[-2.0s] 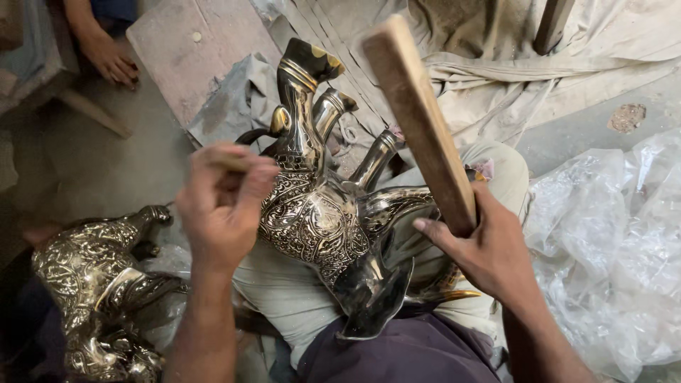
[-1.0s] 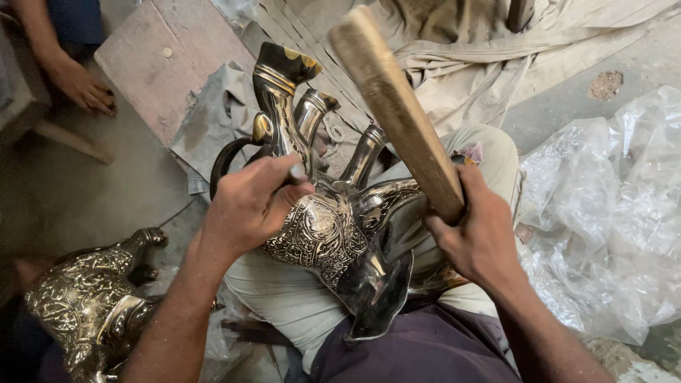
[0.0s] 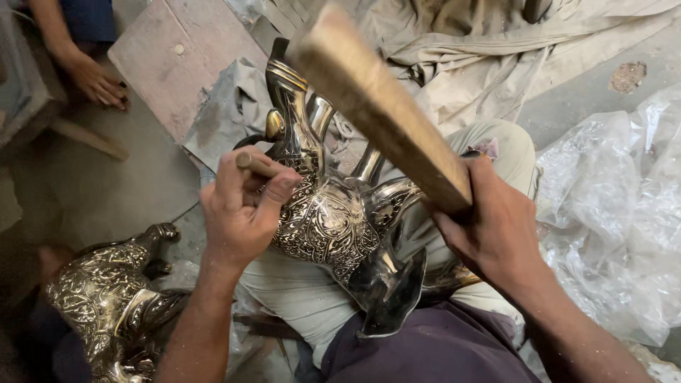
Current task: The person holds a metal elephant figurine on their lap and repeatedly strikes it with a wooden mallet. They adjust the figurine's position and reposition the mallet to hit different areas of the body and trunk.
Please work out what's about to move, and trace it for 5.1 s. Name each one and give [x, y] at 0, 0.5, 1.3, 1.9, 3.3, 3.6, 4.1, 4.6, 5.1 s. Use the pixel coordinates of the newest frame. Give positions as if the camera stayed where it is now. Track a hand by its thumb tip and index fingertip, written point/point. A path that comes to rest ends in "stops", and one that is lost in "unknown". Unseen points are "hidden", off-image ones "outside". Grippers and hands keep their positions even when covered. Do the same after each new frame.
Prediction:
wooden mallet stick: [392, 117] [298, 147] [315, 168] [290, 143] [276, 172] [276, 176] [266, 173] [322, 166] [503, 143]
small engraving chisel: [262, 167] hidden hidden [263, 192] hidden hidden hidden hidden [180, 210]
left hand: [292, 174]/[274, 165] [303, 198]/[290, 190] [300, 191]/[290, 182] [286, 189]/[265, 186] [288, 188]/[272, 180] [282, 190]/[269, 177] [285, 191]/[270, 184] [282, 189]/[270, 184] [201, 203]/[182, 201]
right hand: [434, 208]/[454, 172] [409, 190]/[402, 147] [417, 157]/[408, 143] [431, 171]/[419, 133] [393, 136]/[389, 132] [392, 148]/[382, 138] [402, 171]/[373, 133] [404, 140]/[394, 134] [499, 221]/[537, 214]

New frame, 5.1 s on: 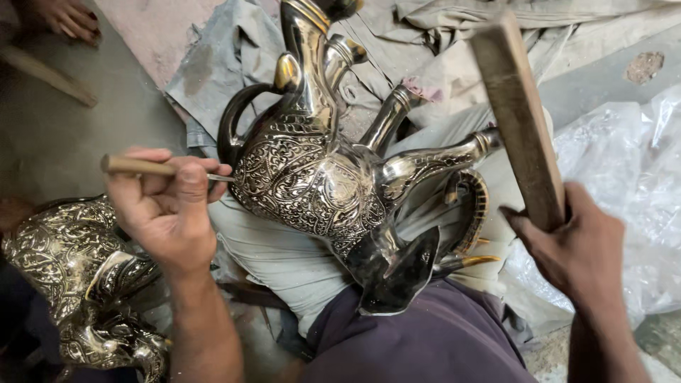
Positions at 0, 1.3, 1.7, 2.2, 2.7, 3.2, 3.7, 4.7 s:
wooden mallet stick: [521, 130] [329, 174] [335, 138] [328, 144] [308, 148] [329, 133] [351, 176] [346, 162]
small engraving chisel: [165, 169] hidden hidden hidden hidden [223, 142] hidden hidden
engraved metal elephant figurine: [332, 189] [342, 202] [331, 193] stops
left hand: [190, 163]/[168, 159] [322, 160]/[319, 140] [292, 156]/[284, 138] [297, 153]/[290, 144] [289, 155]/[283, 139] [276, 135]/[253, 125] [302, 150]/[293, 143] [304, 155]/[289, 143]
right hand: [507, 211]/[547, 207] [426, 191]/[442, 155] [452, 174]/[452, 145] [443, 166]/[444, 146] [447, 171]/[444, 152] [443, 188]/[472, 159] [437, 181]/[460, 160] [453, 163]/[469, 153]

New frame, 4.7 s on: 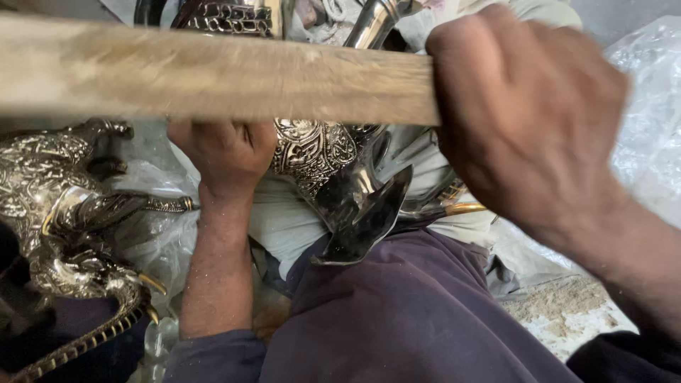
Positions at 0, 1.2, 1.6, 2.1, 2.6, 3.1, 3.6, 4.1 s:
wooden mallet stick: [287, 81] [261, 184] [253, 113] [251, 117] [256, 203] [252, 109] [250, 177] [507, 61]
small engraving chisel: hidden [231, 104] [230, 104] [230, 104] [230, 103] [229, 101] [228, 99] [78, 122]
left hand: [257, 86]/[236, 70] [254, 94]/[229, 80] [256, 75]/[229, 75] [261, 94]/[247, 80] [267, 92]/[227, 80] [217, 91]/[246, 83] [267, 81]/[263, 87] [108, 99]/[52, 100]
right hand: [429, 82]/[447, 60] [382, 128]/[366, 70] [366, 94]/[350, 72] [392, 94]/[373, 71] [387, 119]/[362, 91] [390, 101]/[365, 53] [389, 130]/[356, 57] [489, 140]/[545, 96]

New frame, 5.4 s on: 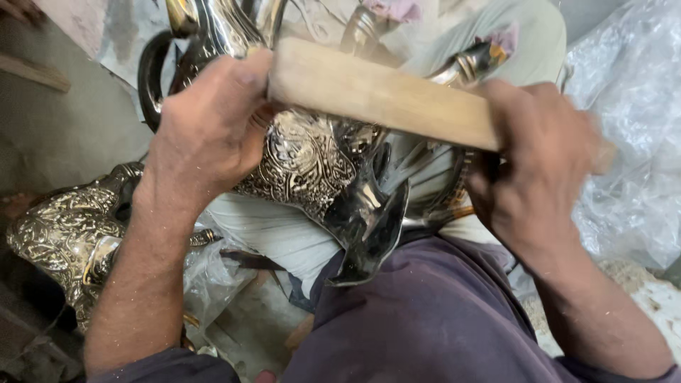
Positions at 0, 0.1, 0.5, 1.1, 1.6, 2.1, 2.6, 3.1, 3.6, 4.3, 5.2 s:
wooden mallet stick: [420, 106] [471, 73] [544, 68] [441, 72] [464, 89] [471, 92] [544, 95] [408, 108] [542, 53] [436, 31] [433, 132]
small engraving chisel: [272, 90] [278, 81] [278, 77] [277, 75] [279, 75] [207, 68] [296, 80] [285, 86] [149, 216] [270, 118] [308, 133]
engraved metal elephant figurine: [298, 151] [298, 151] [298, 151] [298, 151] [298, 151] [298, 151] [298, 151] [298, 151] [298, 151] [312, 180] [319, 182]
left hand: [279, 96]/[276, 57] [278, 94]/[278, 59] [274, 93]/[278, 55] [268, 94]/[276, 58] [267, 92]/[280, 51] [258, 75]/[230, 47] [269, 102]/[294, 53] [272, 101]/[293, 54] [173, 207]/[145, 195] [282, 158]/[257, 103] [283, 155]/[303, 127]
right hand: [485, 143]/[509, 92] [486, 137]/[511, 87] [485, 128]/[518, 84] [496, 134]/[520, 88] [487, 148]/[516, 107] [501, 158]/[528, 109] [473, 185]/[517, 124] [473, 188]/[491, 125] [500, 157]/[537, 118] [451, 132]/[471, 67] [461, 193]/[470, 138]

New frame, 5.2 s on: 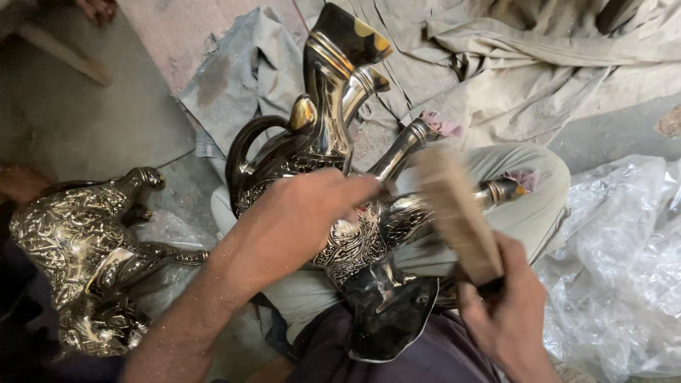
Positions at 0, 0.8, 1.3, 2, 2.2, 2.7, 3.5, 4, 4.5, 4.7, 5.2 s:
wooden mallet stick: [460, 218] [594, 193] [524, 144] [318, 182] [314, 185] [254, 186] [367, 178] [300, 81] [275, 149] [294, 55] [297, 71]
small engraving chisel: [375, 191] [205, 223] [246, 210] [261, 210] [265, 210] [274, 210] [232, 205] [264, 204] stops
engraved metal elephant figurine: [346, 226] [348, 202] stops
left hand: [347, 202]/[372, 186] [227, 222]/[206, 212] [267, 212]/[240, 195] [288, 211]/[274, 201] [291, 211]/[277, 203] [292, 212]/[283, 205] [253, 203]/[242, 197] [283, 204]/[264, 200] stops
right hand: [469, 276]/[490, 235] [546, 273]/[578, 250] [486, 217]/[528, 180] [344, 169]/[306, 155] [326, 167]/[308, 168] [298, 202]/[273, 186] [421, 167]/[390, 149] [303, 173]/[297, 166] [313, 146]/[293, 127] [339, 157]/[293, 116] [328, 171]/[296, 143]

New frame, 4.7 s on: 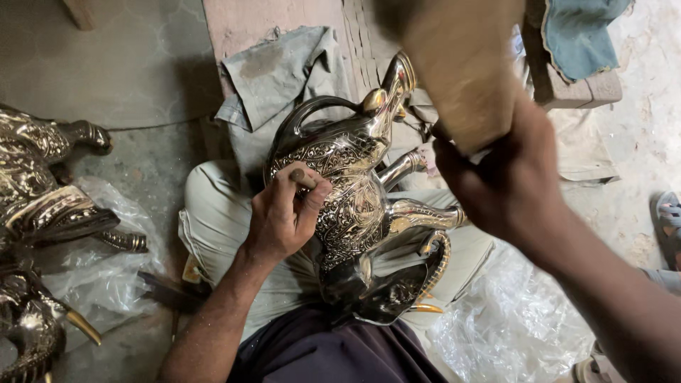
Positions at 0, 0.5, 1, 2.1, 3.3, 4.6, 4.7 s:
wooden mallet stick: [468, 74] [464, 84] [443, 155] [421, 183] [446, 247] [523, 230] [446, 228]
small engraving chisel: [305, 180] [304, 181] [306, 184] hidden [407, 200] [391, 187] [387, 189]
left hand: [324, 187]/[308, 182] [322, 188]/[309, 179] [319, 188]/[309, 179] [322, 184]/[313, 170] [373, 193]/[418, 196] [360, 185]/[392, 179] [360, 185]/[389, 178]
right hand: [453, 146]/[445, 109] [440, 154]/[435, 127] [464, 152]/[458, 141] [446, 178]/[454, 146] [452, 298]/[469, 273] [470, 269]/[501, 250] [474, 272]/[485, 247]

